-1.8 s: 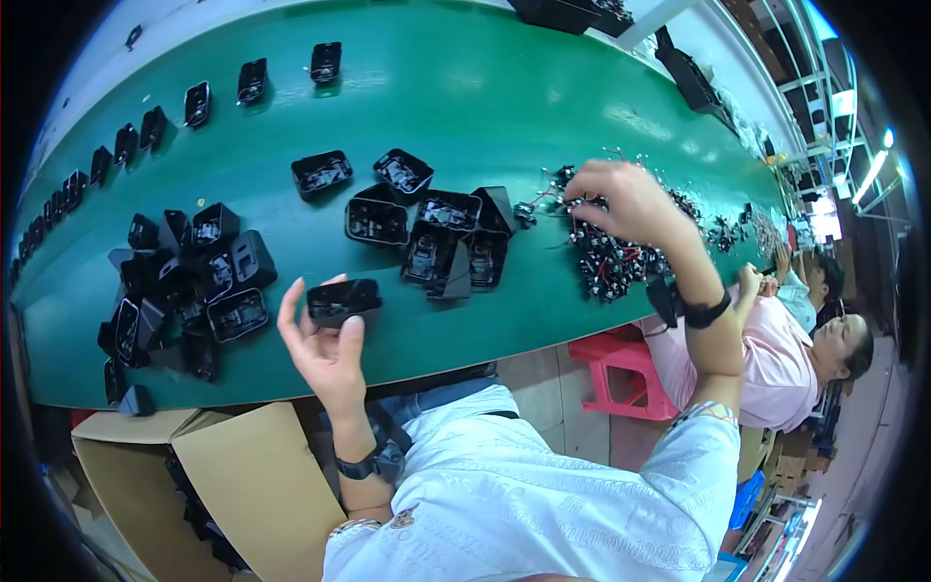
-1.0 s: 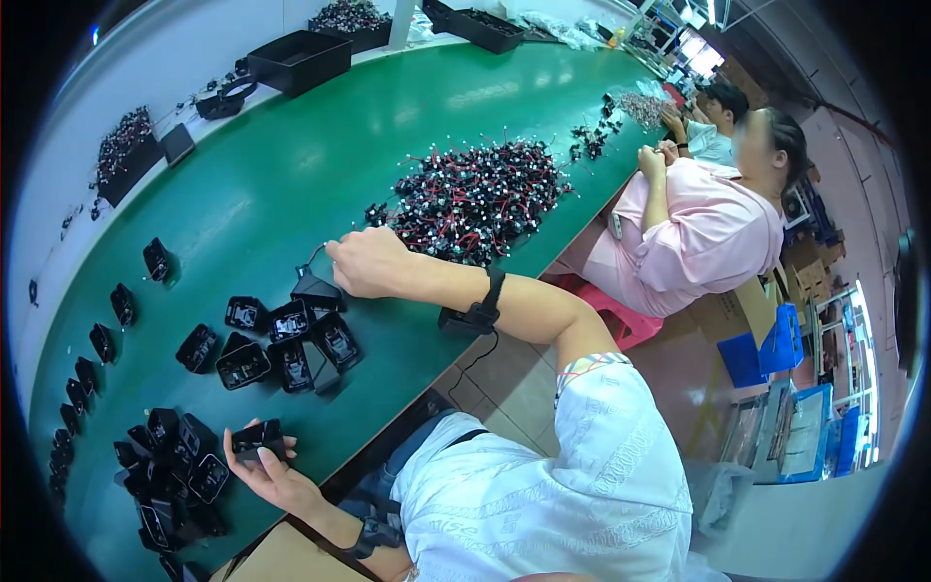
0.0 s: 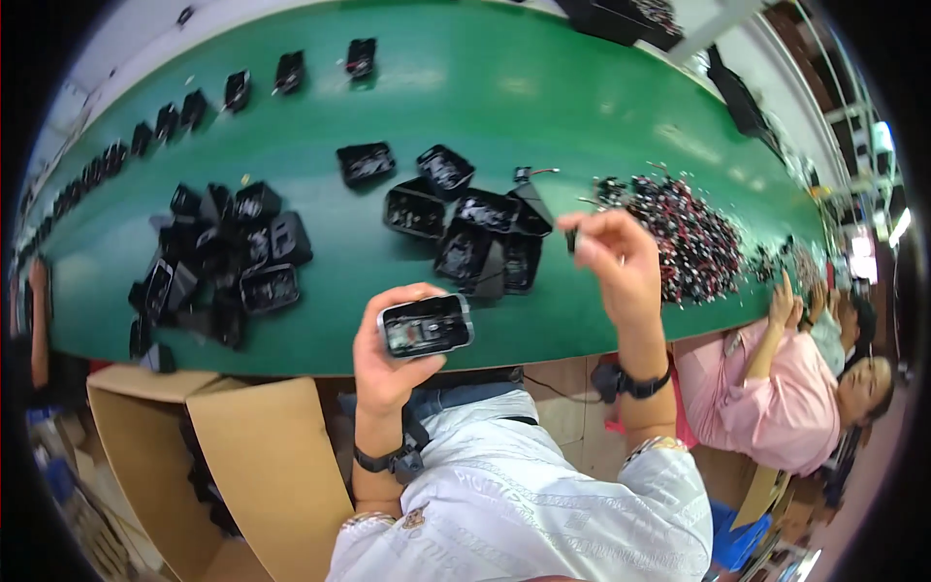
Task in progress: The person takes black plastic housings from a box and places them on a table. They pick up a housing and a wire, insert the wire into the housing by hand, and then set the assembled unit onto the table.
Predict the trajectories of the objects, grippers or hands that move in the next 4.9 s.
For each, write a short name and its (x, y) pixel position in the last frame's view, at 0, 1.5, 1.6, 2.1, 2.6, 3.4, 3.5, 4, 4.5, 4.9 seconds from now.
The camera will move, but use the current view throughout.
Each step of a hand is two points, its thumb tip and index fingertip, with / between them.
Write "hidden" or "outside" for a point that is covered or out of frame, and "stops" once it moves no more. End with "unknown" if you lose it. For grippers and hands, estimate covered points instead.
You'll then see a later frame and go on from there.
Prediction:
black plastic housing: (425, 326) (429, 330) (417, 330) (417, 343) (426, 329) (447, 332) (467, 319) (474, 120) (425, 53) (398, 54)
small wired connector: (573, 239) (460, 321) (460, 332) (424, 361) (442, 359) (470, 354) hidden hidden hidden hidden
left hand: (442, 361)/(417, 287) (437, 371)/(412, 289) (407, 356)/(398, 290) (368, 347)/(411, 302) (398, 327)/(428, 301) (419, 330)/(445, 305) (438, 325)/(463, 308) (400, 280)/(409, 281) (411, 283)/(415, 287) (424, 277)/(422, 275)
right hand: (573, 253)/(575, 238) (467, 321)/(472, 309) (468, 328)/(474, 317) (438, 361)/(440, 356) (455, 339)/(448, 328) (475, 379)/(469, 340) (503, 368)/(491, 327) (483, 167)/(484, 128) (429, 78)/(435, 61) (461, 56)/(459, 25)

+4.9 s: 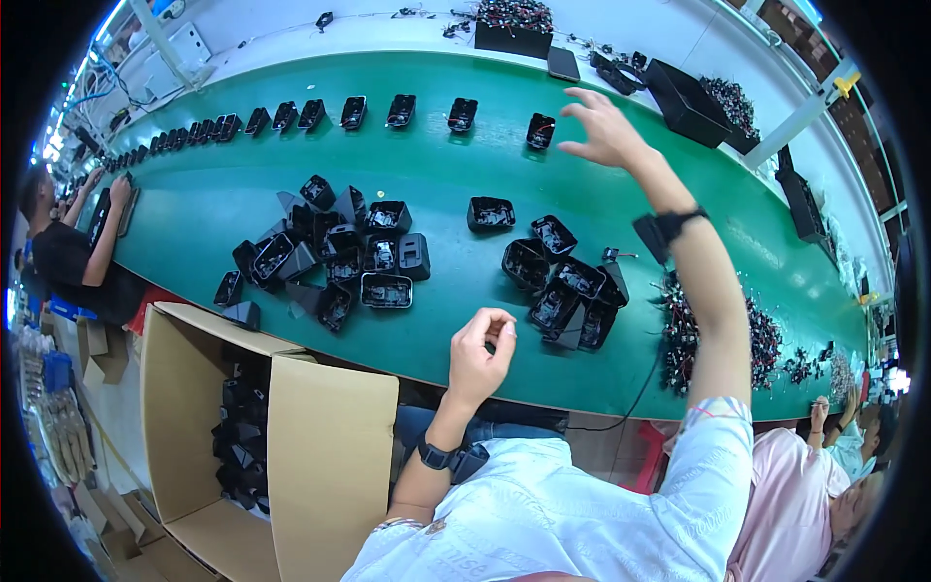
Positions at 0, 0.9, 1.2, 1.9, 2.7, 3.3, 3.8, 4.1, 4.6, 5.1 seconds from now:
black plastic housing: (553, 307) (514, 319) (503, 321) (484, 328) (484, 337) (540, 368) (523, 366) (508, 368) (546, 368) (529, 374)
small wired connector: hidden hidden hidden hidden (697, 265) (581, 329) (568, 341) (560, 348) (564, 361) (548, 382)
left hand: (514, 324)/(512, 322) (520, 338)/(511, 318) (517, 343)/(498, 314) (500, 343)/(479, 305) (503, 352)/(491, 312) (552, 398)/(560, 340) (530, 392)/(534, 339) (518, 401)/(522, 340) (557, 393)/(529, 344) (508, 392)/(523, 346)
right hand: (572, 145)/(573, 116) (658, 294)/(657, 279) (652, 293)/(650, 278) (639, 289)/(635, 278) (703, 280)/(702, 269) (575, 344)/(582, 332) (565, 345)/(571, 329) (562, 356)/(568, 346) (563, 366)/(572, 360) (548, 385)/(558, 374)

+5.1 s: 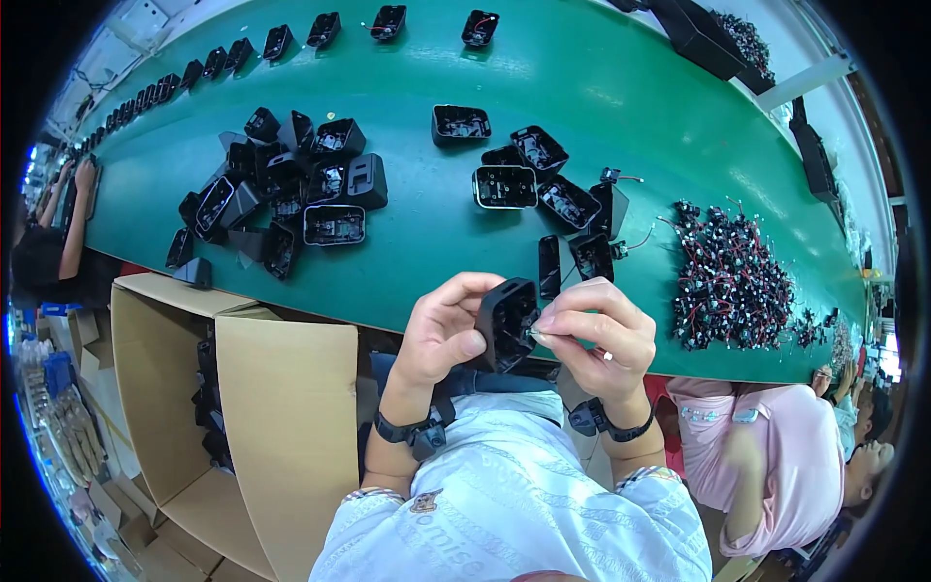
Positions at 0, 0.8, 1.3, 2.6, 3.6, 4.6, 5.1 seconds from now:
black plastic housing: (508, 323) (516, 321) (516, 328) (466, 298) (527, 50) (513, 51) (513, 51)
black plastic housing: (505, 186) (505, 186) (505, 186) (505, 186) (505, 186) (501, 214) (456, 272)
small wired connector: (534, 332) (526, 311) (522, 312) (478, 324) hidden hidden hidden
left hand: (481, 346)/(503, 284) (484, 329)/(511, 278) (491, 326)/(520, 297) (412, 286)/(472, 267) (466, 239)/(468, 237) (490, 216)/(471, 192) (428, 229)/(441, 219)
right hand: (534, 334)/(546, 323) (525, 317)/(538, 308) (529, 320)/(535, 298) (491, 331)/(485, 318) (531, 76)/(542, 61) (674, 230)/(677, 219) (626, 255)/(633, 247)

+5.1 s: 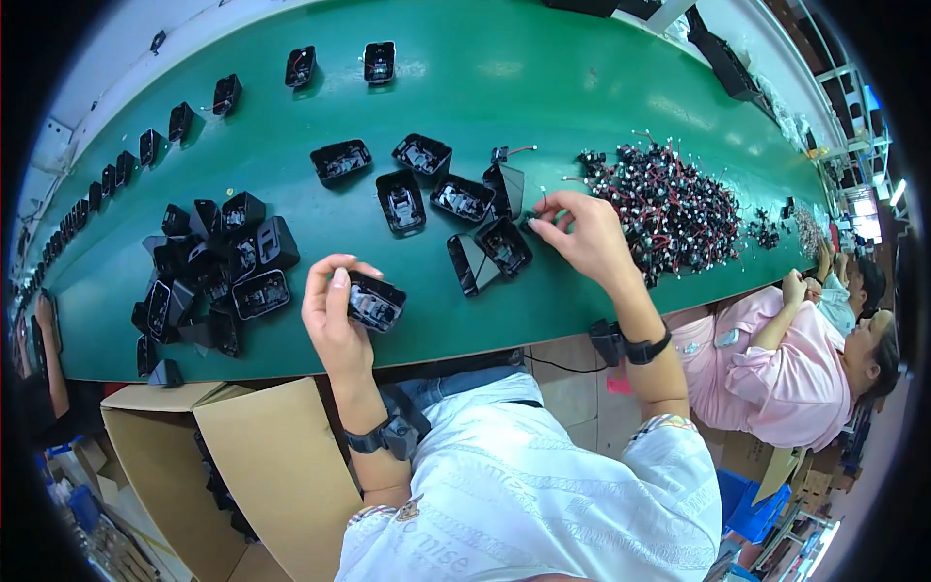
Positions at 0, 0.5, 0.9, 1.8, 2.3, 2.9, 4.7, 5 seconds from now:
black plastic housing: (372, 303) (431, 340) (431, 360) (397, 367) (397, 372) (389, 356) (407, 200) (423, 66)
small wired connector: (529, 221) (491, 296) (444, 324) (438, 337) (408, 349) (413, 340) hidden hidden
left hand: (338, 271)/(347, 258) (387, 283)/(438, 284) (439, 318)/(453, 309) (386, 294)/(431, 301) (355, 304)/(411, 286) (350, 312)/(407, 266) (361, 294)/(348, 262) (287, 303)/(269, 295)
right hand: (540, 225)/(545, 214) (509, 297)/(511, 288) (471, 321)/(473, 311) (453, 338)/(455, 325) (425, 349)/(425, 338) (433, 336)/(430, 326) (448, 246)/(448, 216) (434, 94)/(438, 78)

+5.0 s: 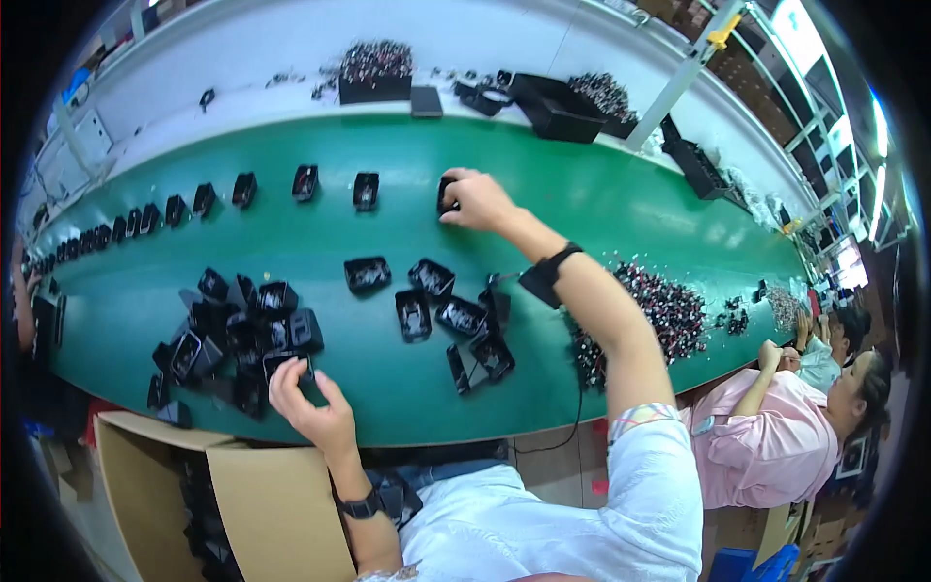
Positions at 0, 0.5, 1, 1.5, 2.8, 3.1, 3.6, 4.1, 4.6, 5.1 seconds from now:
black plastic housing: (448, 196) (438, 187) (417, 187) stops
black plastic housing: (285, 365) (293, 360) (292, 358) hidden (335, 361) (335, 361) (335, 361) (344, 356) (415, 377) (457, 386)
small wired connector: hidden hidden hidden (556, 298) (439, 327) (460, 335) (482, 382) (499, 367) (461, 386) (453, 380)
left hand: (318, 371)/(304, 360) (325, 374)/(313, 360) (325, 370)/(312, 357) (347, 372)/(342, 365) (433, 313)/(432, 300) (447, 327)/(454, 327) (475, 367)/(477, 382) (373, 359)/(336, 336) (433, 400)/(415, 359) (472, 409)/(443, 353)
right hand: (452, 219)/(457, 205) (440, 211)/(444, 199) (457, 202)/(456, 177) (567, 303)/(565, 294) (455, 336)/(444, 326) (470, 339)/(468, 330) (496, 384)/(503, 376) (502, 366)/(508, 363) (471, 384)/(474, 380) (459, 386)/(459, 379)

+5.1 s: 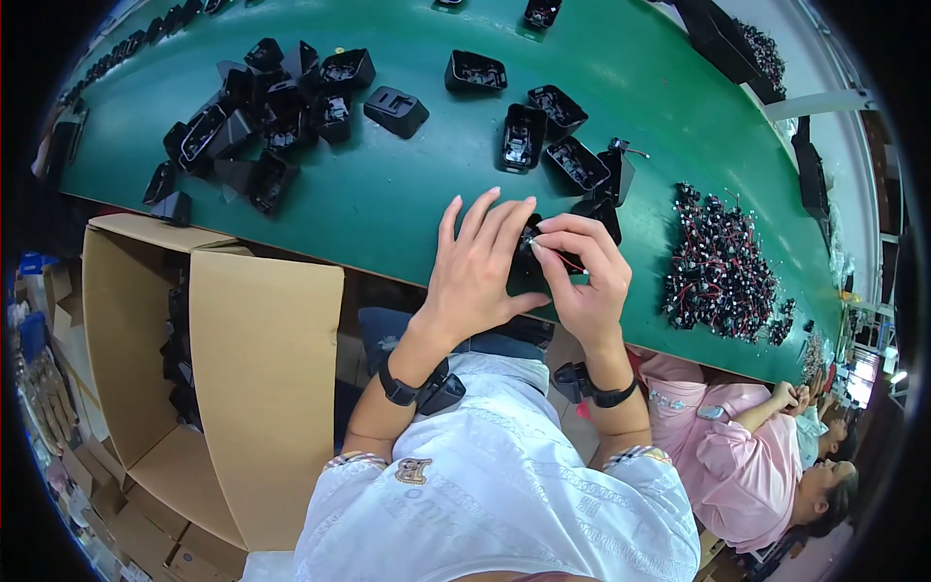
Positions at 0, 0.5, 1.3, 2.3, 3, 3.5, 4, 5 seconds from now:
black plastic housing: (529, 250) (503, 279) (524, 275) (623, 41) (611, 46) (614, 37) stops
black plastic housing: (394, 112) (394, 112) (394, 112) (405, 113) (413, 131) (411, 155) (408, 189) (490, 251)
small wired connector: (534, 242) (516, 298) (564, 294) hidden hidden hidden hidden hidden
left hand: (533, 284)/(530, 203) (520, 310)/(518, 226) (566, 305)/(525, 210) (423, 135)/(401, 96) (434, 155)/(414, 131) (437, 169)/(408, 151) (354, 138)/(418, 150) (462, 222)/(487, 207)
right hand: (537, 251)/(542, 243) (530, 303)/(533, 292) (538, 327)/(538, 295) (611, 73)/(620, 61) (608, 74)/(608, 58) (676, 185)/(684, 160) (678, 194)/(677, 189) (639, 158)/(632, 135)

